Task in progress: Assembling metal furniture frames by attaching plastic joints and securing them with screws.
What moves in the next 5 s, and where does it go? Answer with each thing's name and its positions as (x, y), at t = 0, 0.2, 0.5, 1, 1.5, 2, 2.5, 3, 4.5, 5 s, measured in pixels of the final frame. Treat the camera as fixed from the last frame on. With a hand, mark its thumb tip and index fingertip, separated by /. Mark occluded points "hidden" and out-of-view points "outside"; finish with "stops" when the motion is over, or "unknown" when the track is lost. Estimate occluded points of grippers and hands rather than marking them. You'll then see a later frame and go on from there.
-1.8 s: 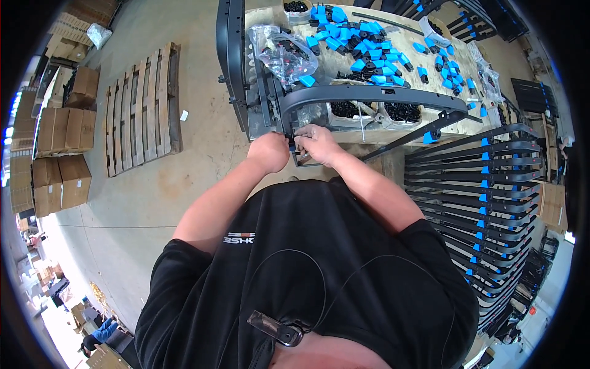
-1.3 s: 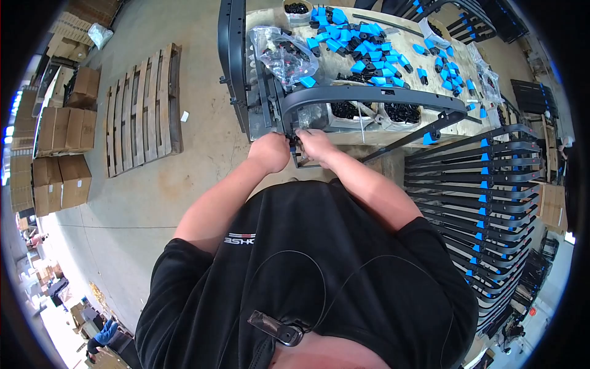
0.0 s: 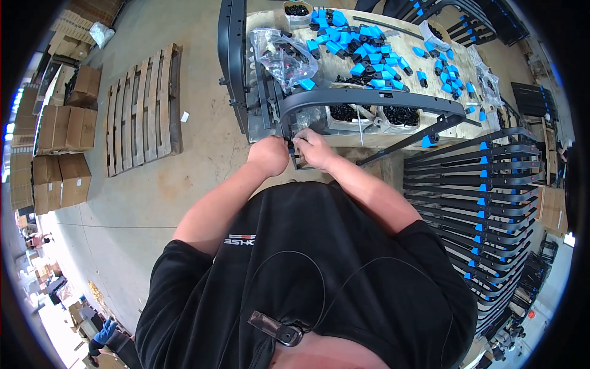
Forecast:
yellow and black T-handle hex key: (360, 124) (360, 124) (360, 124) (360, 124) (360, 124) (360, 124) (360, 124) (360, 124) (278, 156) (263, 147)
silver ratchet wrench: hidden hidden hidden hidden hidden hidden hidden hidden (375, 153) (358, 171)
left hand: (284, 147)/(280, 149) (285, 146)/(279, 150) (285, 144)/(278, 150) (287, 145)/(280, 149) (286, 144)/(280, 150) (285, 146)/(280, 150) (284, 147)/(280, 150) (287, 146)/(281, 151) (291, 156)/(285, 150) (267, 139)/(260, 138)
right hand: (294, 140)/(295, 143) (294, 138)/(295, 144) (294, 133)/(294, 149) (295, 137)/(297, 149) (296, 134)/(294, 145) (295, 135)/(295, 142) (296, 134)/(293, 142) (300, 128)/(301, 138) (372, 163)/(373, 161) (351, 181)/(354, 180)

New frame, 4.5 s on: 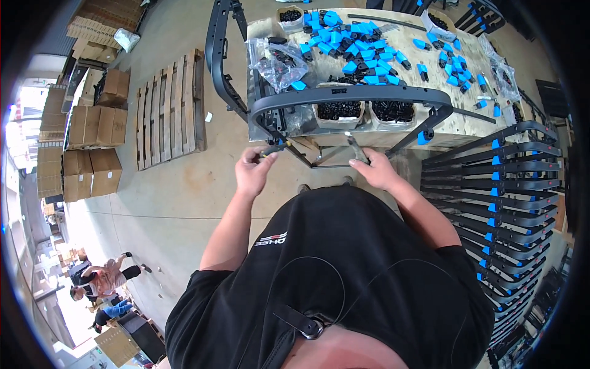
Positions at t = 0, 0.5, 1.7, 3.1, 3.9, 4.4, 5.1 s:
silver ratchet wrench: (358, 150) (341, 169) (291, 152) (285, 160) (292, 148) (281, 170) (285, 162)
left hand: (273, 154)/(269, 149) (259, 139)/(255, 139) (265, 138)/(267, 138) stops
right hand: (352, 160)/(357, 158) (333, 178)/(338, 178) (289, 159)/(297, 153) (276, 151)/(279, 156) (287, 156)/(291, 152) (273, 158)/(275, 165) (282, 160)/(287, 159)

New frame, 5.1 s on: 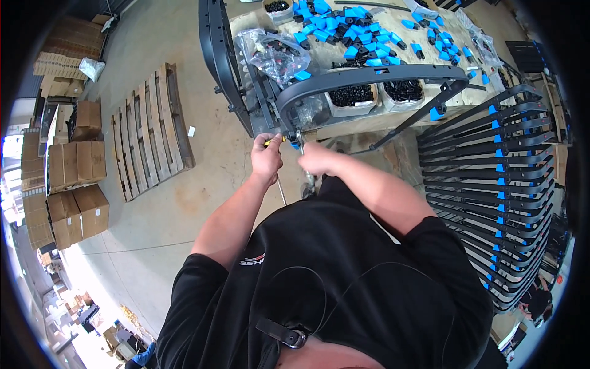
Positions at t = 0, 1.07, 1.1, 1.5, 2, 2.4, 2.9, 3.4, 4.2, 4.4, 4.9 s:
yellow and black T-handle hex key: (273, 147) (275, 145) (274, 145) (271, 145) (273, 146) (274, 146) (273, 145) (272, 149) (259, 153) (270, 159) (397, 140)
silver ratchet wrench: (304, 159) (306, 143) (305, 143) (302, 150) (307, 156) (308, 155) (307, 158) (308, 155) (355, 151) (374, 161) (380, 136)
left hand: (279, 135)/(276, 138) (279, 135)/(276, 138) (279, 135)/(276, 138) (278, 135)/(276, 138) (281, 135)/(278, 138) (280, 134)/(277, 136) (281, 136)/(276, 137) (293, 160)/(289, 162) (277, 147)/(272, 153) (282, 164)/(281, 163) (381, 150)/(378, 144)
right hand: (301, 158)/(305, 155) (307, 157)/(310, 155) (306, 155)/(309, 153) (301, 158)/(309, 149) (302, 160)/(310, 156) (302, 162)/(312, 152) (299, 163)/(304, 157) (305, 169)/(315, 159) (351, 161)/(349, 160) (370, 172)/(370, 169) (390, 136)/(380, 140)

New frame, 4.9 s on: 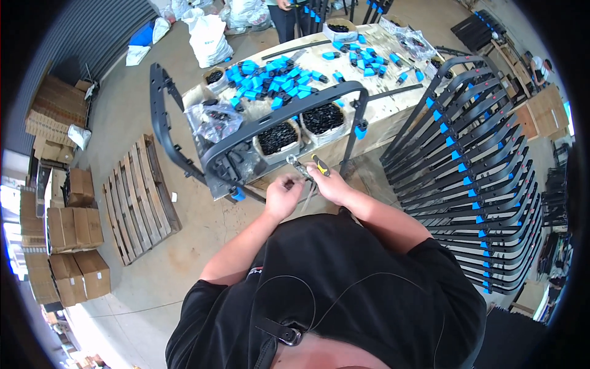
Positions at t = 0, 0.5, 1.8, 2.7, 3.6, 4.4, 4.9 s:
yellow and black T-handle hex key: (319, 169) (382, 139) (370, 127) stops
silver ratchet wrench: (302, 171) (338, 162) (366, 144) (363, 160) (358, 141) (367, 159) (363, 157)
left hand: (304, 182)/(303, 178) (345, 146)/(340, 148) (368, 129)/(371, 137) (365, 153)/(362, 156) (362, 130)/(364, 135) (367, 146)/(366, 152) (365, 150)/(356, 153)
right hand: (309, 168)/(304, 174) (381, 136)/(382, 135) (371, 120)/(367, 124) (366, 123)/(370, 126) stops

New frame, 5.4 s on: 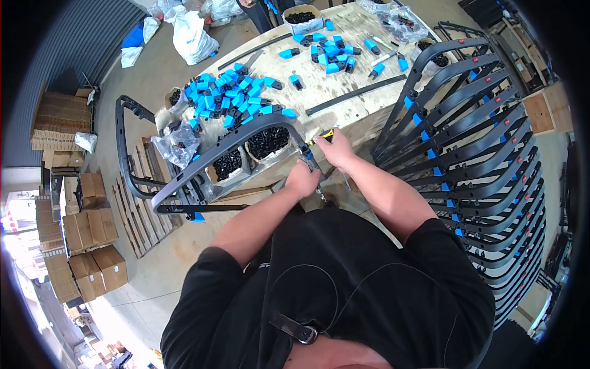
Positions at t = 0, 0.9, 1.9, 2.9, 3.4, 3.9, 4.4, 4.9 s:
black metal U-shaped frame with blue joints: (221, 146) (221, 146) (221, 146) (221, 146) (228, 151) (233, 161) (237, 161) (231, 163)
yellow and black T-handle hex key: (327, 138) (327, 140) (330, 137) (241, 165) (227, 157) stops
silver ratchet wrench: (315, 179) (314, 182) (257, 186) hidden hidden hidden hidden hidden
left hand: (315, 169)/(308, 171) (315, 170)/(309, 177) (271, 177)/(268, 176) (229, 234)/(228, 231) (203, 213)/(196, 210) (201, 207)/(199, 210) (207, 214)/(206, 215) (207, 222)/(207, 225)
right hand: (314, 138)/(327, 136) (319, 165)/(329, 165) (326, 153)/(335, 139) (244, 174)/(248, 178) (311, 156)/(329, 149) (303, 148)/(315, 141) (305, 158)/(313, 153) (304, 160)/(311, 161)

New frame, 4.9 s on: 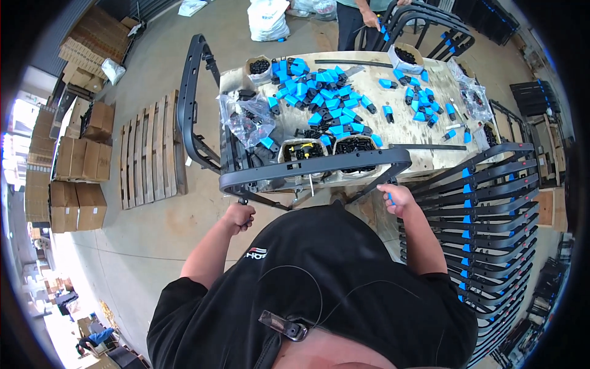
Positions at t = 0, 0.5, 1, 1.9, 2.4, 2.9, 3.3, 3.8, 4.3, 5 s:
black metal U-shaped frame with blue joints: (315, 165) (315, 162) (317, 169) (319, 165) (320, 176) (315, 167) (318, 165) (300, 167) stops
left hand: (254, 212)/(253, 215) (246, 197)/(250, 207) (255, 207)/(244, 202) (258, 200)/(251, 194) (259, 202)/(255, 200) (257, 203)/(252, 198) (256, 214)/(246, 204) (233, 142)/(234, 137) (256, 122)/(248, 121) (269, 147)/(267, 135)
right hand: (380, 190)/(384, 192) (395, 180)/(393, 188) (387, 186)/(393, 190) (387, 189)/(395, 192) (381, 179)/(390, 175) (395, 191)/(398, 178) (301, 87)/(305, 82) (297, 123)/(301, 119) stops

